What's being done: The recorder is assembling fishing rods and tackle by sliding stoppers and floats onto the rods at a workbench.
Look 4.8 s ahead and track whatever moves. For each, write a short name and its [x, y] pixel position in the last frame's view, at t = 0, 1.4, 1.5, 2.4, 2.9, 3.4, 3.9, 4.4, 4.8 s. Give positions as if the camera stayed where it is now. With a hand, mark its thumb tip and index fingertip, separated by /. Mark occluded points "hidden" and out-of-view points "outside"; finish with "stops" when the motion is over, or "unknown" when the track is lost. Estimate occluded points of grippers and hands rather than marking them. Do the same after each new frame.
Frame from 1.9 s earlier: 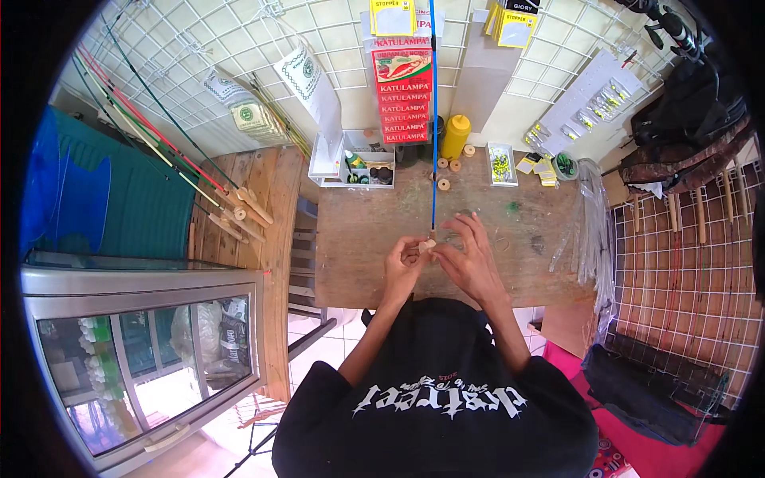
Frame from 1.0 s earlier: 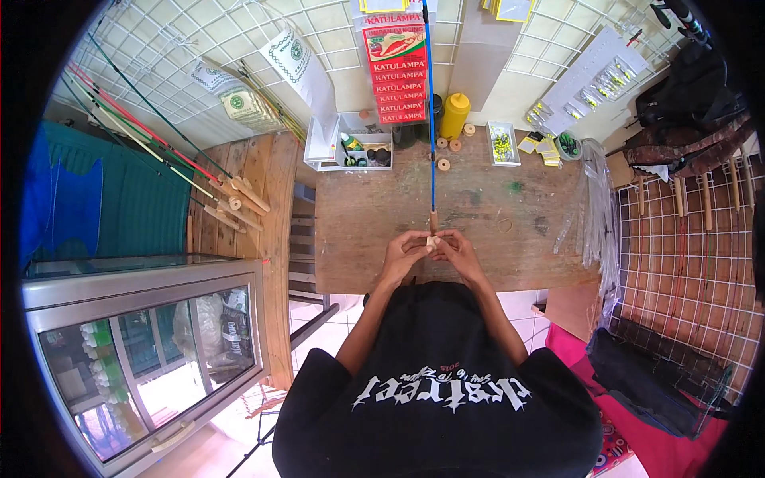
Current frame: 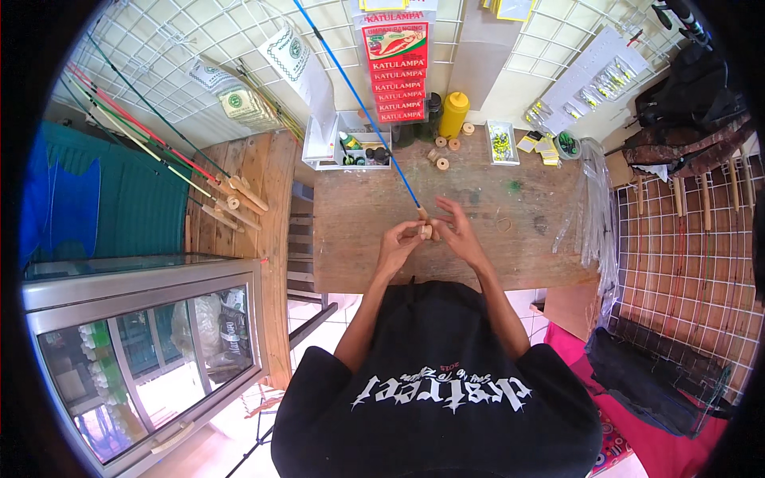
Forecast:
blue fishing rod with wooden handle: [369, 119] [421, 5] [423, 5] [419, 91] [427, 105] [427, 111] [432, 111] [426, 112] [419, 113]
small wooden spool: [426, 231] [417, 217] [416, 217] [423, 225] stops
right hand: [439, 219]/[443, 199] [416, 217]/[416, 208] [415, 217]/[416, 206] [496, 230]/[502, 223] [459, 233]/[459, 226] [449, 222]/[446, 220] [432, 234]/[439, 211] [421, 236]/[428, 210] [421, 236]/[424, 210]

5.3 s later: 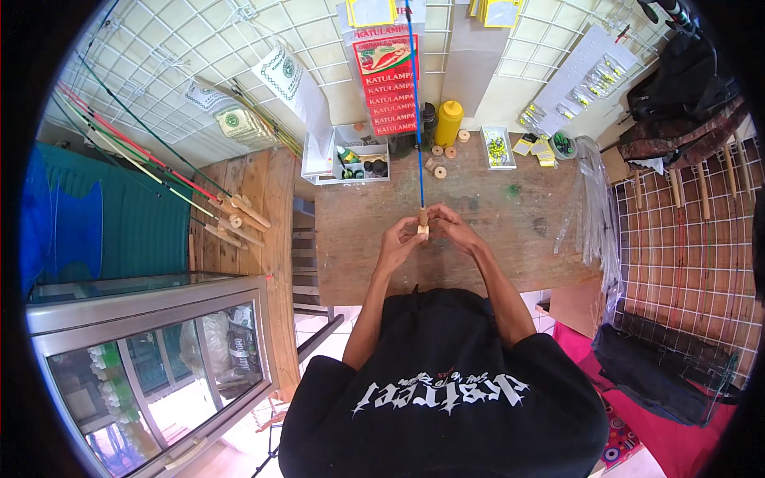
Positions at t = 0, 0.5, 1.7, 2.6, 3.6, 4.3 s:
blue fishing rod with wooden handle: [418, 117] [424, 118] [445, 118] [443, 117] [410, 117] [424, 118]
right hand: [437, 225]/[424, 213] [435, 225]/[426, 214] [428, 230]/[429, 219] [428, 229]/[428, 220] [426, 247]/[425, 225] [423, 240]/[430, 227]

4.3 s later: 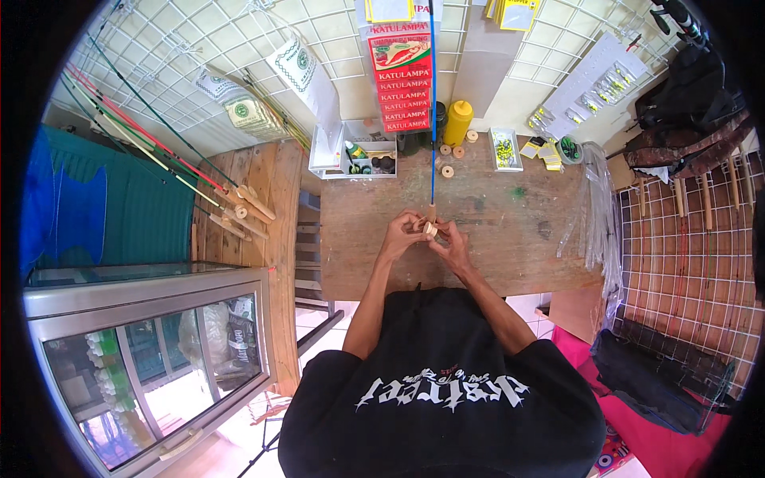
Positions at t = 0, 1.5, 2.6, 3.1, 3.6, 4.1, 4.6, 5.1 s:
blue fishing rod with wooden handle: [434, 117] [437, 123] [425, 122] [451, 120] [429, 117] [433, 115] [425, 118] [416, 115]
small wooden spool: [430, 229] [422, 233] [425, 231] [423, 231] [416, 224] [414, 228] [415, 235] [420, 236]
left hand: [429, 237]/[416, 229] [425, 254]/[421, 236] [432, 234]/[424, 226] [428, 233]/[420, 227] [421, 228]/[414, 224] [418, 234]/[407, 227] [424, 234]/[413, 224] [432, 237]/[418, 220]

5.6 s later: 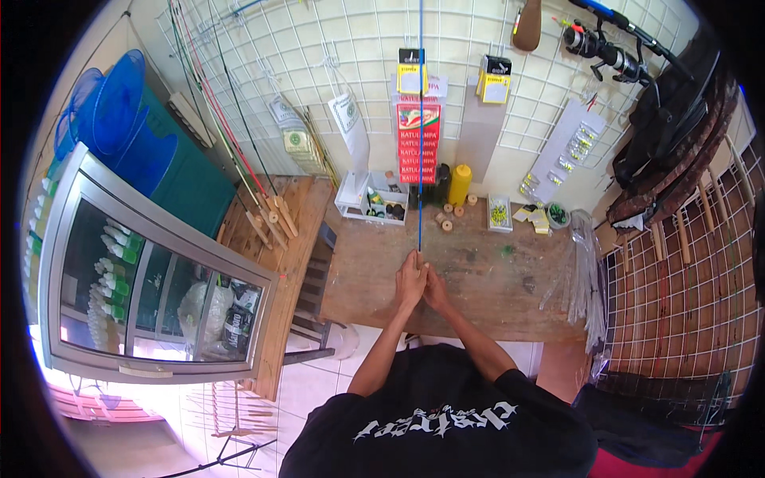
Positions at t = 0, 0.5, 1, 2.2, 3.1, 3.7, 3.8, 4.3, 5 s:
blue fishing rod with wooden handle: [421, 143] [419, 112] [435, 115] [401, 141] [242, 136] [205, 112] [208, 104] [206, 99] [207, 113]
left hand: [425, 264]/[415, 251] [421, 226]/[418, 219] [424, 234]/[421, 227] [405, 245]/[401, 240] [280, 230]/[277, 226] [259, 217]/[257, 213] [256, 213]/[255, 210] [255, 213]/[255, 208] [256, 210]/[251, 205]
right hand: [417, 281]/[419, 265] [437, 229]/[435, 222] [430, 162]/[429, 154] [399, 156]/[398, 150] [246, 143]/[249, 134] [220, 144]/[223, 137] [223, 142]/[226, 135] [222, 143]/[226, 136] [231, 148]/[229, 141]

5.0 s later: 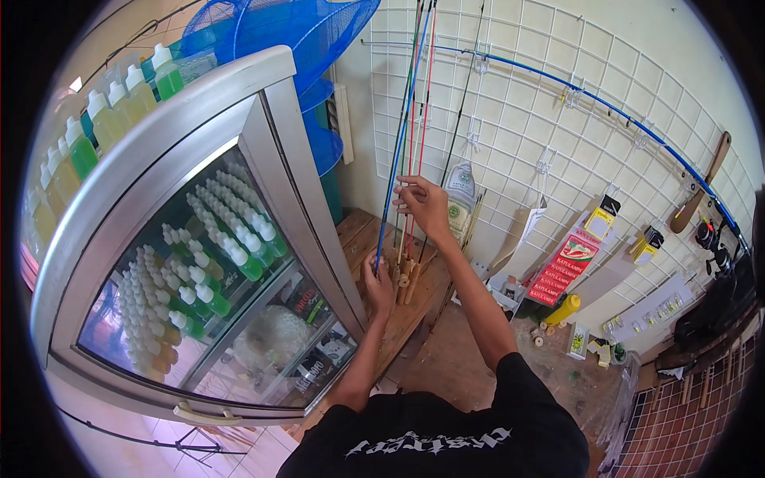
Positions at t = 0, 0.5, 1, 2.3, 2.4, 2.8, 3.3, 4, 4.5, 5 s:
blue fishing rod with wooden handle: [399, 137] [396, 158] stops
red fishing rod with wooden handle: hidden hidden hidden [451, 239] [453, 239] [453, 242] [449, 246] [445, 247] [443, 252] [435, 266]
left hand: [381, 260]/[376, 251] [386, 257]/[370, 242] [406, 276]/[396, 258] [459, 240]/[455, 236] [459, 242]/[456, 237] [454, 244]/[454, 238] [452, 247]/[451, 242] [447, 248]/[448, 244] [447, 248]/[447, 247] [437, 266]/[437, 263]
right hand: [400, 190]/[398, 180] [423, 207]/[417, 200] [444, 239]/[444, 232] unknown

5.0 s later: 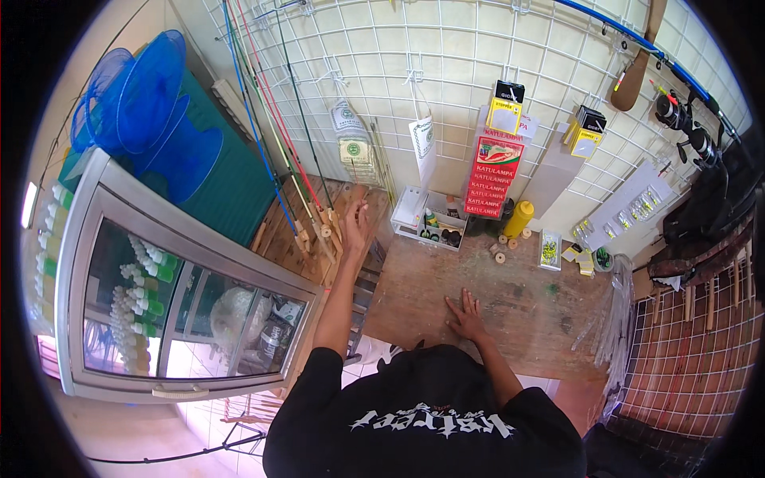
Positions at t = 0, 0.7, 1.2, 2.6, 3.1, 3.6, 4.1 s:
red fishing rod with wooden handle: [362, 207] [369, 248] [356, 264] [498, 293] [546, 301] [564, 214] [542, 200]
left hand: [364, 207]/[365, 204] [375, 247]/[375, 238] [357, 284]/[357, 269] [428, 372]/[434, 358] [467, 376]/[473, 365] [499, 308]/[501, 300] [502, 283]/[505, 275]
right hand: [447, 324]/[446, 298] [404, 308]/[404, 288] [357, 319]/[355, 317] [470, 339]/[474, 323] [596, 285]/[599, 248] [590, 213]/[583, 194] [562, 195]/[558, 179]

